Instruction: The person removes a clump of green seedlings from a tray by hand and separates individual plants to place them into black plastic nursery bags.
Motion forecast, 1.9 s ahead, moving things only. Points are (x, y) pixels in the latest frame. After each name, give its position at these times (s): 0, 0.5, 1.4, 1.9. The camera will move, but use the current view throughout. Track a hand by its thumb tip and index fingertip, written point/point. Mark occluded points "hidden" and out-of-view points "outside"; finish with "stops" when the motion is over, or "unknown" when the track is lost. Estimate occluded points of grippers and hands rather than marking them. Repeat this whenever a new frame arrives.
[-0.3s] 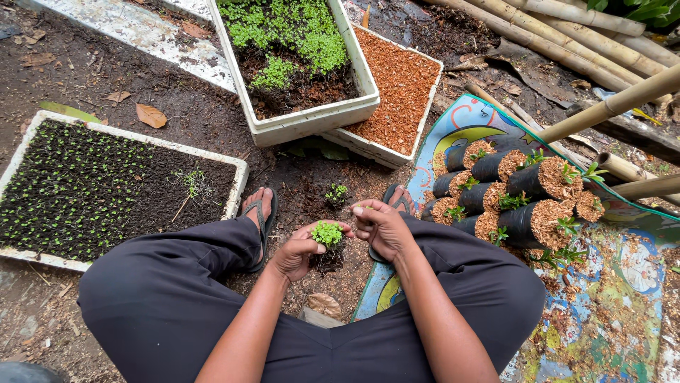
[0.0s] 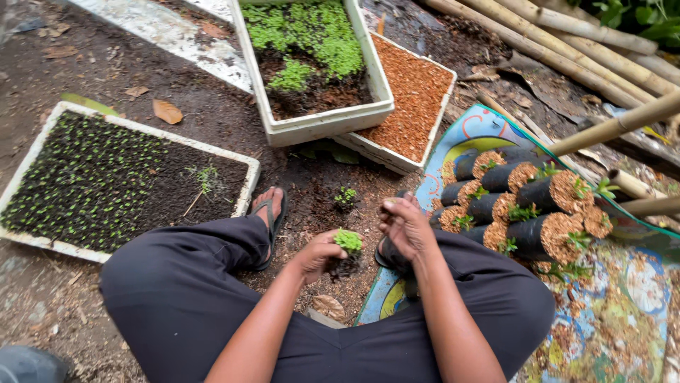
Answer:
clump of green seedlings with soil: (346, 248) (345, 248) (337, 225) (341, 223)
left hand: (344, 259)/(358, 238) (349, 252)/(346, 244) (340, 227)/(332, 217) (342, 231)/(335, 215)
right hand: (383, 205)/(384, 201) (274, 172)/(278, 169) (354, 230)/(362, 215) (347, 233)/(355, 217)

